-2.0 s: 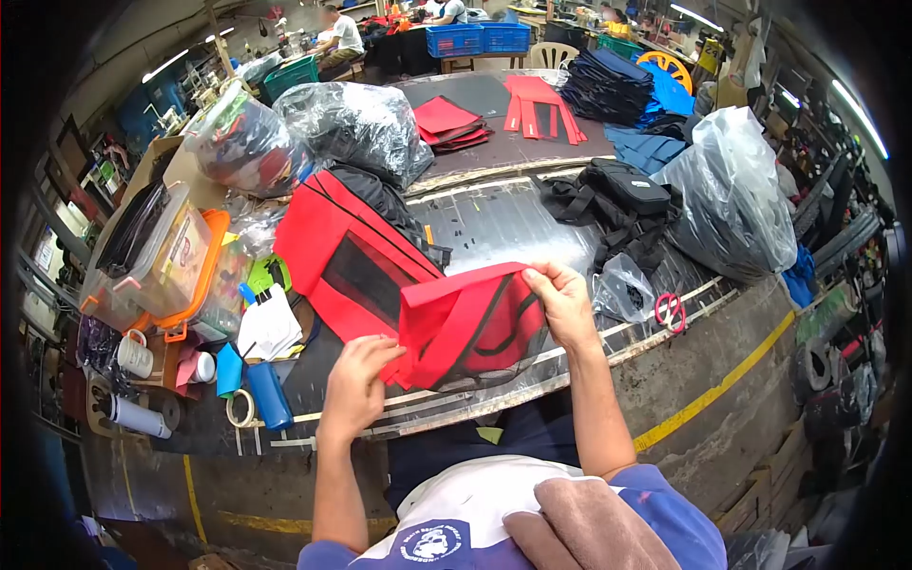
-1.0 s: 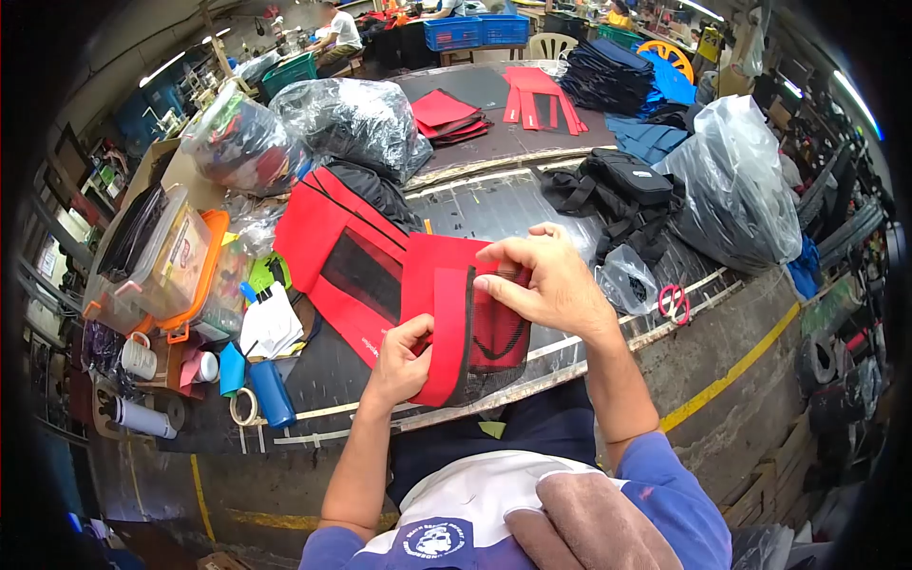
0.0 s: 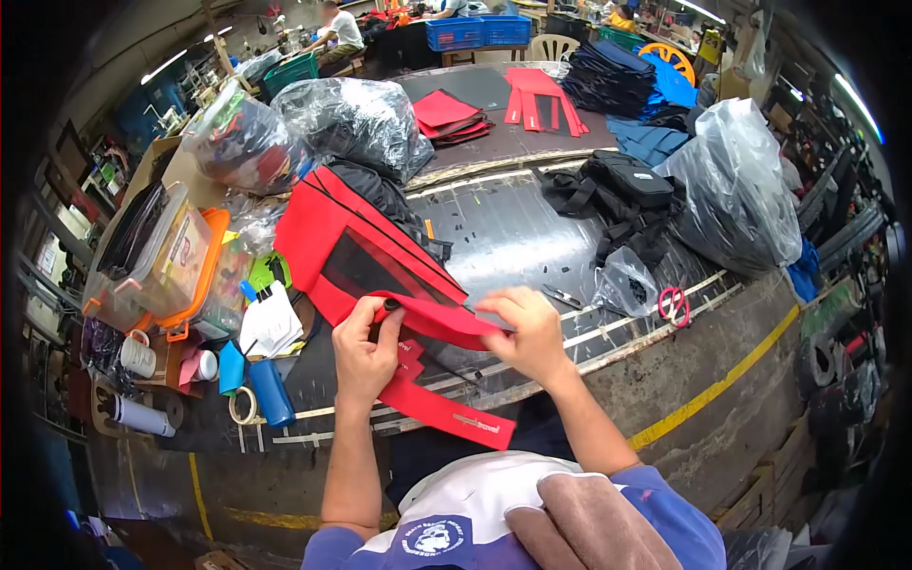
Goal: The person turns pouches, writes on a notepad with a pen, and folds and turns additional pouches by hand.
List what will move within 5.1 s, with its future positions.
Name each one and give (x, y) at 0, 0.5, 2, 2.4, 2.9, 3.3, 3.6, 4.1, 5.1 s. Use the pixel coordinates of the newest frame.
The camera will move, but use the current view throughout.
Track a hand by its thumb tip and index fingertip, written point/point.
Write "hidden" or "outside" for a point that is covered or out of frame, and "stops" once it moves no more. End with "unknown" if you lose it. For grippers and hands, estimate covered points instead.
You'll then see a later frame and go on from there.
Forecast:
red mesh zipper pouch: (439, 349) (444, 346) (490, 346) (468, 357) (466, 365) (431, 330) (438, 333) (484, 332) (546, 366)
left hand: (399, 309)/(394, 310) (385, 326)/(379, 324) (431, 388)/(425, 382) (385, 342)/(372, 335) (422, 309)/(422, 289) (313, 289)/(325, 290) (313, 298)/(323, 291) (348, 311)/(355, 297) (449, 374)/(449, 354)
right hand: (484, 326)/(485, 299) (523, 294)/(516, 295) (484, 300)/(478, 317) (510, 270)/(496, 283) (466, 318)/(482, 316) (529, 311)/(529, 306) (530, 302)/(533, 292) (556, 289)/(561, 280) (601, 306)/(602, 303)

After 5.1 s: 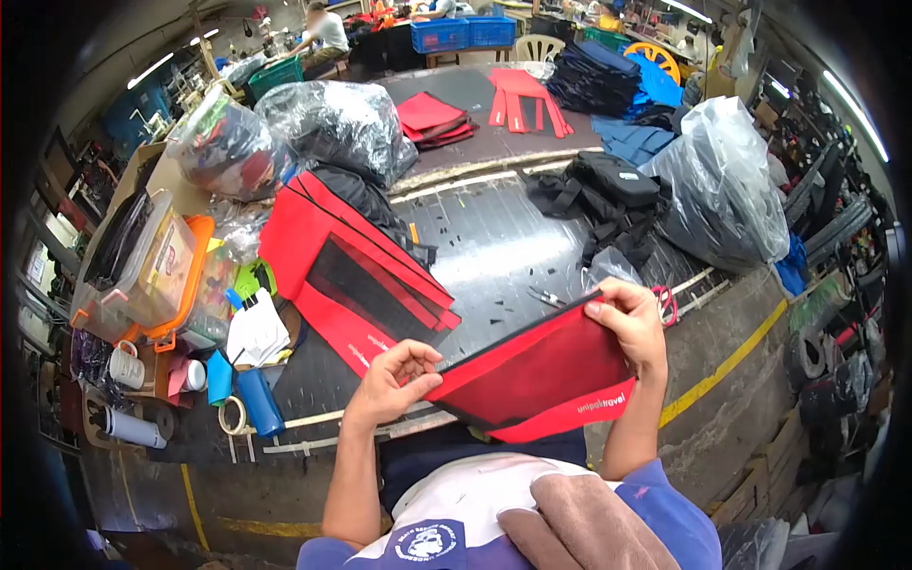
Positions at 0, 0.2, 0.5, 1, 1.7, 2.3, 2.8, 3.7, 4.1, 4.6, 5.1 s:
red mesh zipper pouch: (534, 370) (529, 369) (530, 343) (486, 344) (502, 404) (492, 355) (485, 382) (484, 399) (471, 346) (472, 363) (481, 364)
left hand: (437, 380)/(437, 360) (434, 371)/(426, 344) (495, 390)/(483, 351) (432, 344)/(433, 342) (476, 367)/(434, 312) (449, 340)/(460, 329) (471, 349)/(441, 304) (479, 369)/(471, 358) (447, 334)/(451, 329) (418, 380)/(439, 346) (448, 366)/(452, 329)
right hand: (589, 309)/(589, 305) (587, 302)/(587, 299) (572, 280)/(569, 280) (536, 337)/(532, 284) (497, 382)/(482, 373) (534, 300)/(516, 302) (461, 320)/(458, 313) (474, 335)/(476, 350) (520, 299)/(522, 304) (520, 279)/(529, 313) (528, 289)/(542, 319)

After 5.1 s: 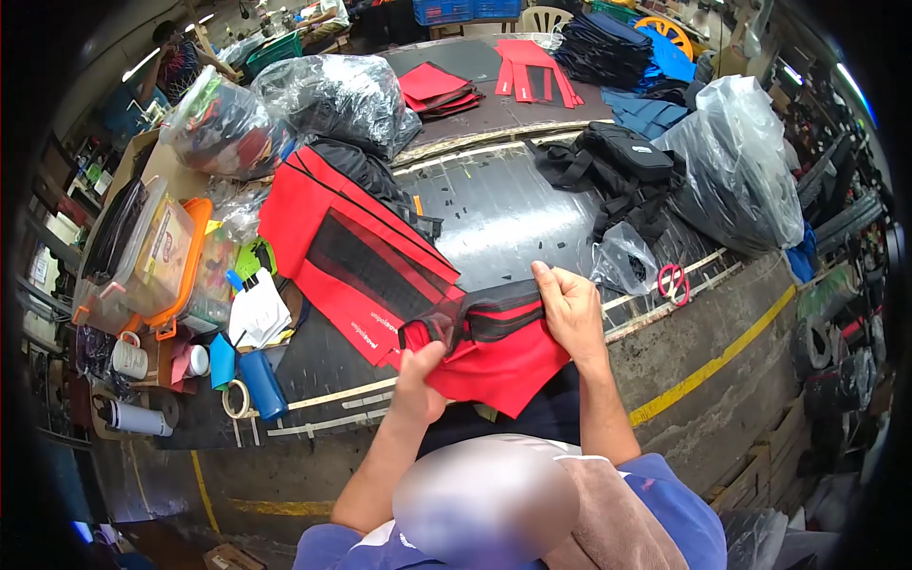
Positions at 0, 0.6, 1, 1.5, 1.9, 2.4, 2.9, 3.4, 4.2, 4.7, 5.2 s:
red mesh zipper pouch: (487, 345) (487, 361) (482, 374) (480, 366) (464, 346) (441, 344) (463, 340) (479, 326) (512, 342) (517, 331) (518, 326)
left hand: (453, 348)/(457, 308) (445, 337)/(462, 310) (428, 346)/(473, 320) (419, 319)/(459, 296) (386, 314)/(364, 294) (355, 288)/(359, 295) (345, 295)/(361, 307) (361, 294)/(380, 292) (431, 309)/(433, 311) (455, 347)/(453, 354) (458, 369)/(451, 372)
right hand: (538, 266)/(553, 297) (516, 281)/(532, 310) (495, 297)/(505, 322) (506, 300)/(496, 290) (499, 300)/(509, 295) (516, 346)/(519, 340) (566, 297)/(559, 295) (586, 295)/(592, 287) (572, 296)/(571, 297) (584, 290)/(584, 293) (587, 288)/(587, 286)

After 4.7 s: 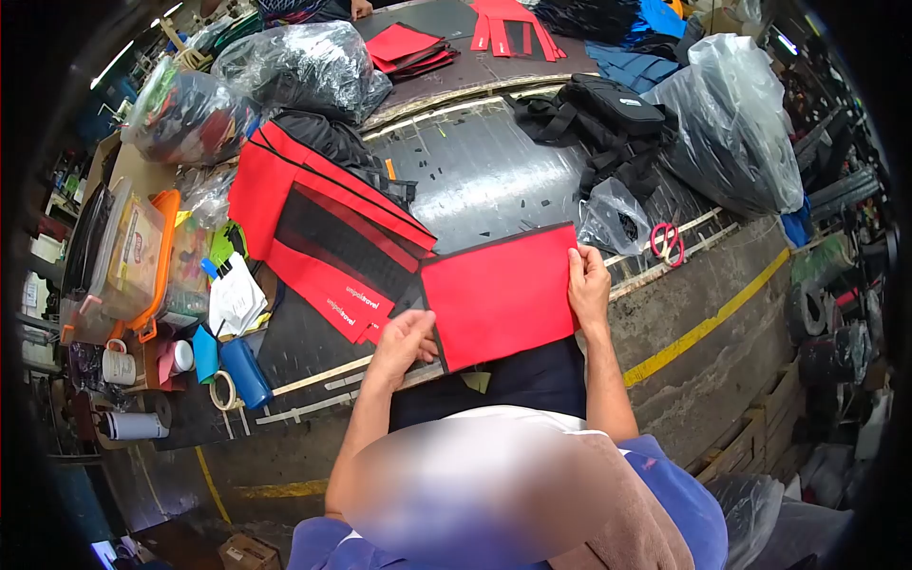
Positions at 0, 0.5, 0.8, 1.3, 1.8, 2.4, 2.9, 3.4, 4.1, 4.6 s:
red mesh zipper pouch: (502, 296) (503, 291) (512, 292) (515, 284) (525, 100) (443, 98) stops
red mesh zipper pouch: (316, 224) (316, 224) (316, 224) (316, 224) (316, 224) (316, 224) (319, 206) (355, 274) (436, 260) (425, 325)
left hand: (434, 318)/(433, 326) (440, 342)/(433, 345) (479, 315)/(469, 272) (487, 318)/(475, 270) (462, 339)/(447, 305) (383, 263)/(380, 250) (281, 154)/(270, 145) (278, 137)/(274, 135) (362, 240)/(369, 213) (429, 270)/(427, 252)
right hand: (572, 252)/(571, 254) (575, 249)/(575, 247) (568, 253)/(572, 252) (567, 256)/(557, 258) (567, 49)/(549, 55) (499, 235)/(497, 228) (505, 272)/(503, 264) (476, 253)/(444, 251) (537, 224)/(534, 189) (467, 288)/(488, 229)

